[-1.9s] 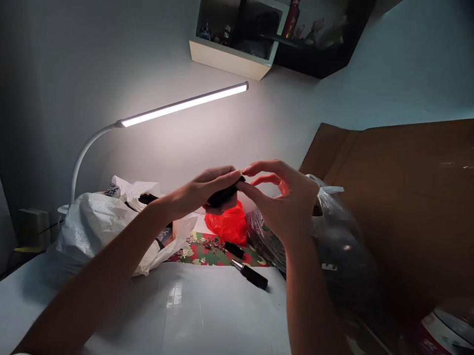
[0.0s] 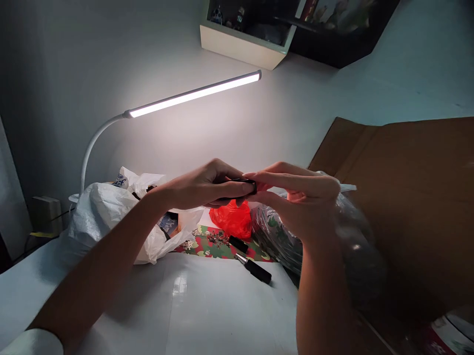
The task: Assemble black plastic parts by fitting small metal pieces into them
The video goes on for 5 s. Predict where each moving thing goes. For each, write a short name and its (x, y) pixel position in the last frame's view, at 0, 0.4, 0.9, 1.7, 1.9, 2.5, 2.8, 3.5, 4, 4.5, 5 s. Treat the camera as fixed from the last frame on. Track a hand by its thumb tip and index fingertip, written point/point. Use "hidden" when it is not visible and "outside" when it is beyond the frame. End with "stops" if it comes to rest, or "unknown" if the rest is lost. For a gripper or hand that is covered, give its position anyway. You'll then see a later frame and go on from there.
black plastic part: (240, 184) (239, 187) (238, 180) (238, 186) (235, 178) (233, 172) (229, 165) (229, 156) (232, 161) (232, 166) (230, 176)
left hand: (261, 191)/(237, 206) (258, 194)/(229, 205) (262, 191)/(236, 202) (251, 201)/(240, 197) (246, 187)/(233, 188) (246, 179)/(235, 183) (243, 171)/(236, 168) (226, 162)/(236, 156) (230, 164)/(239, 163) (226, 168)/(238, 168) (225, 177)/(240, 175)
right hand: (245, 193)/(247, 177) (243, 194)/(245, 179) (245, 183)/(250, 182) (247, 197)/(258, 194) (243, 186)/(255, 186) (247, 175)/(251, 178) (231, 196)/(237, 200) (213, 256)/(208, 250) (221, 255)/(212, 248) (215, 255)/(213, 252) (232, 203)/(234, 201)

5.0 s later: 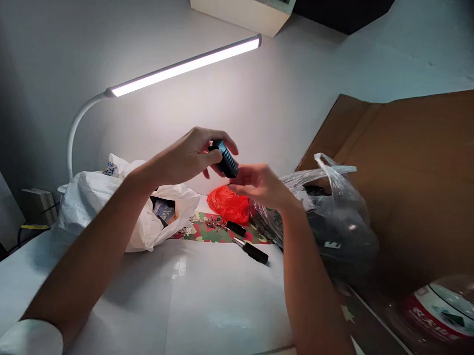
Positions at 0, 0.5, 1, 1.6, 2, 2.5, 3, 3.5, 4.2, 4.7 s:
black plastic part: (224, 159) (223, 161) (229, 155) (229, 155) (231, 162) (231, 160) (233, 160) (234, 158) stops
left hand: (218, 160)/(235, 158) (228, 162)/(233, 152) (236, 153)/(234, 159) (238, 156)/(233, 155) (235, 167)/(235, 154) (241, 151)/(232, 149) (249, 155)/(236, 157) (247, 154)/(235, 160) (251, 159)/(233, 161) (251, 159)/(233, 161)
right hand: (227, 189)/(229, 186) (246, 159)/(247, 158) (243, 152)/(243, 158) (240, 151)/(243, 150) (239, 161)/(243, 155) (242, 156)/(237, 145) (241, 156)/(239, 144) (243, 157)/(242, 144) stops

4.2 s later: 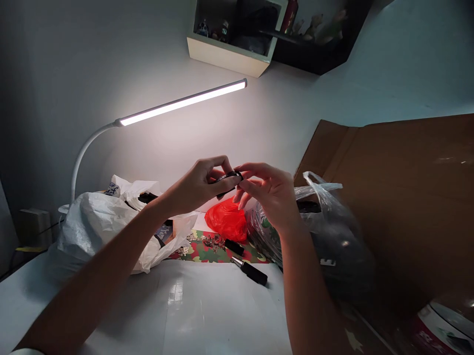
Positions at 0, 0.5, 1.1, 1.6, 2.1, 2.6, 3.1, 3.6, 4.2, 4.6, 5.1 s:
black plastic part: (230, 181) (230, 180) (227, 177) (225, 190) (227, 200) (220, 189) (219, 187) (260, 183) (311, 202) hidden hidden
left hand: (244, 183)/(228, 184) (244, 182)/(228, 185) (240, 182)/(224, 178) (242, 199)/(224, 192) (242, 213)/(222, 202) (241, 204)/(214, 195) (239, 198)/(216, 191) (227, 173)/(228, 169) (202, 156)/(199, 150) (209, 149)/(198, 154) (212, 155)/(207, 166)
right hand: (235, 182)/(235, 171) (237, 182)/(236, 171) (241, 178)/(236, 169) (238, 195)/(236, 189) (237, 211)/(247, 209) (230, 193)/(238, 196) (232, 189)/(237, 193) (274, 179)/(278, 184) (322, 195)/(327, 199) (303, 191)/(304, 194) (226, 225)/(221, 219)

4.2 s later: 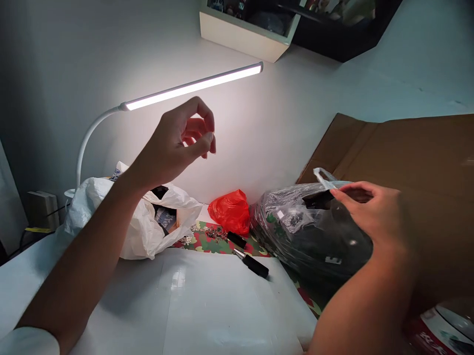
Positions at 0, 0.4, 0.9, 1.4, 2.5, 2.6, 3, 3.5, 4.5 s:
black plastic part: (236, 240) (236, 240) (236, 240) (238, 239) (214, 171) (214, 172) (211, 174) (197, 187) (195, 188)
left hand: (213, 142)/(210, 135) (221, 135)/(208, 140) (223, 142)/(217, 153) (224, 150)/(218, 163) (220, 179)/(215, 176) (220, 180)/(216, 176) (224, 182)/(217, 174) (223, 190)/(220, 182) (214, 189)/(218, 177)
right hand: (333, 191)/(338, 195) (313, 186)/(313, 189) (230, 217)/(225, 211) (221, 234)/(223, 233) (203, 205)/(205, 208) (207, 228)/(208, 226) (211, 238)/(208, 239) (149, 310)/(167, 298) (174, 288)/(162, 297)

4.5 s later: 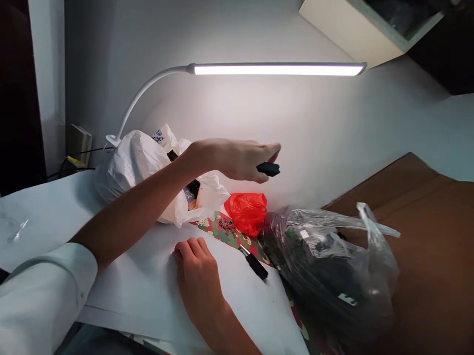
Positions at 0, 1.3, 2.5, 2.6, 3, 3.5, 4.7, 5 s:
black plastic part: (268, 169) (321, 163) (323, 164) (324, 164) (321, 165) (329, 166) stops
left hand: (261, 178)/(267, 167) (316, 178)/(319, 161) (319, 177)/(318, 162) (319, 177)/(317, 161) (313, 177)/(316, 161) (317, 178)/(323, 162) (319, 175)/(315, 160) (321, 175)/(317, 160)
right hand: (184, 253)/(173, 257) (368, 153)/(361, 177) (371, 153)/(362, 177) (370, 152)/(361, 177) (361, 154)/(360, 179) (370, 154)/(370, 178) (370, 152)/(368, 178) (368, 152)/(366, 178)

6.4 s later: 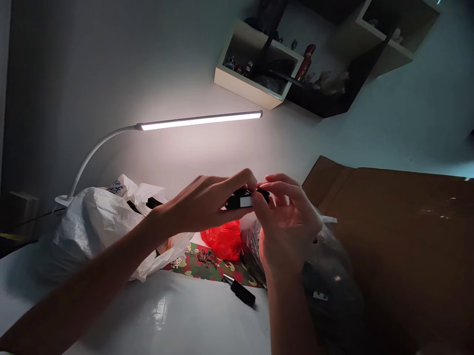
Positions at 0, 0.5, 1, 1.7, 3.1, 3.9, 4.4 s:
black plastic part: (247, 199) (233, 171) (235, 167) (232, 160) (230, 181) (233, 175) (243, 184)
white rectangular label: (246, 201) (234, 171) (230, 165) hidden (230, 179) hidden hidden
small metal pin piece: hidden hidden hidden hidden (260, 189) (256, 195) (271, 187)
left hand: (250, 207)/(249, 195) (237, 182)/(246, 161) (246, 176)/(252, 158) (239, 168)/(249, 152) (245, 189)/(238, 183) (236, 182)/(246, 175) (246, 194)/(252, 182)
right hand: (253, 193)/(262, 190) (236, 198)/(227, 196) (205, 262)/(196, 260) (199, 254)/(203, 252) (258, 196)/(265, 193) (254, 201)/(263, 195) (273, 189)/(279, 187)

